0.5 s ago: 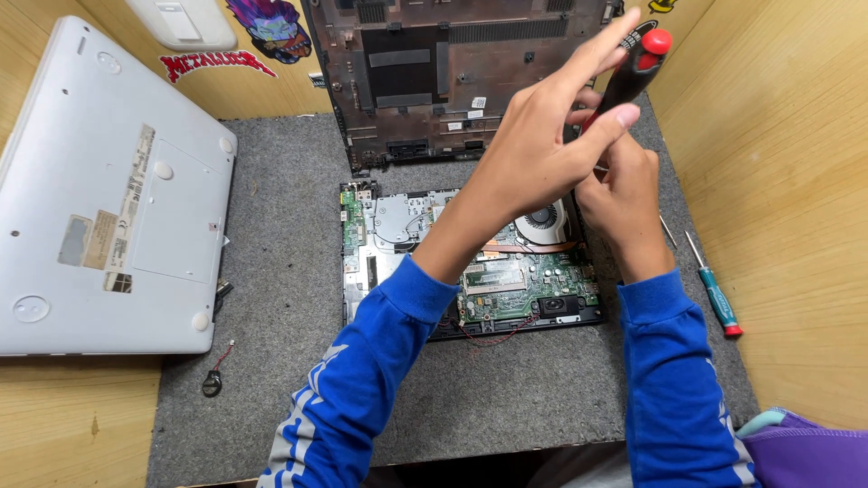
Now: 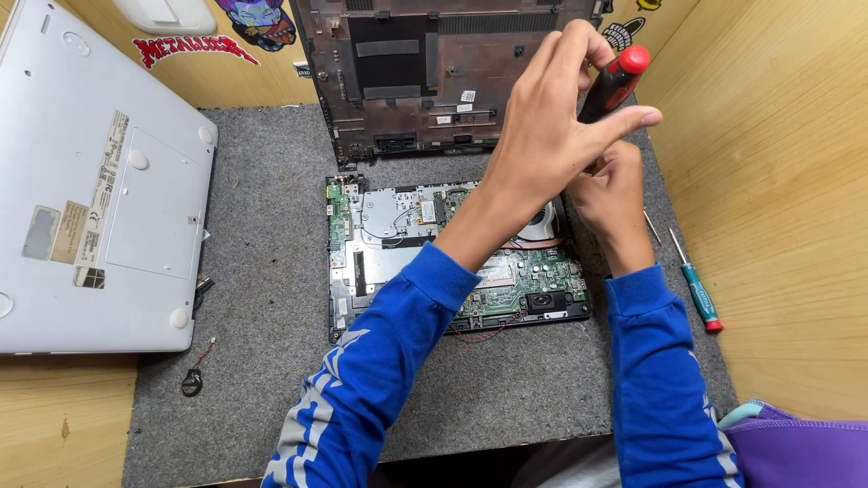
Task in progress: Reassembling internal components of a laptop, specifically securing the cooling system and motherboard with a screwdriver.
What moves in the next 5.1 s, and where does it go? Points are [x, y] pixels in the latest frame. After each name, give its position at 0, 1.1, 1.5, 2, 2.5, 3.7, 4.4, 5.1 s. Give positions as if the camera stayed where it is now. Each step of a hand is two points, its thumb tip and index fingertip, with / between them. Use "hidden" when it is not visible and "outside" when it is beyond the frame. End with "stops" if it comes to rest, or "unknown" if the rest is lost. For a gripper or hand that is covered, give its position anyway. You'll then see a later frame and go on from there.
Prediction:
large black and red screwdriver: [605, 98] [599, 97] [624, 96] [613, 90] [611, 95] [604, 87] [613, 95] [585, 94]
left hand: [658, 116]/[600, 72] [645, 139]/[619, 43] [606, 122]/[643, 52] [596, 120]/[624, 67] [597, 127]/[613, 89] [596, 121]/[611, 58] [592, 126]/[600, 127] [603, 131]/[573, 123]
right hand: [568, 167]/[584, 180] [570, 177]/[586, 186] [568, 176]/[571, 180] [566, 165]/[559, 153] [568, 173]/[569, 175] [597, 85]/[603, 45] [591, 99]/[611, 62] [567, 117]/[593, 80]

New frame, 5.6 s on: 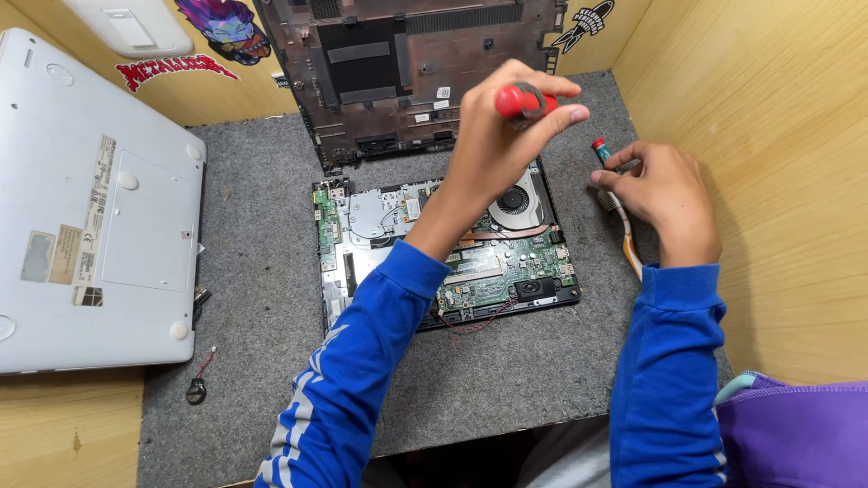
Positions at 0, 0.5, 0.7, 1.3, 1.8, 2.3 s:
large black and red screwdriver: [534, 106] [595, 217] [595, 217] [595, 217] hidden hidden
small teal screwdriver with red cap: [605, 157] [627, 134] [647, 99] [564, 120] [551, 121] [543, 121]
left hand: [585, 110]/[577, 92] [570, 198]/[596, 188] [546, 165]/[573, 150] [508, 156]/[513, 156] [511, 142]/[527, 139] [522, 140]/[534, 102]
right hand: [592, 179]/[608, 173] [628, 143]/[637, 135] [656, 93]/[664, 91] [574, 118]/[582, 106] [561, 124]/[565, 110] [553, 127]/[553, 114]

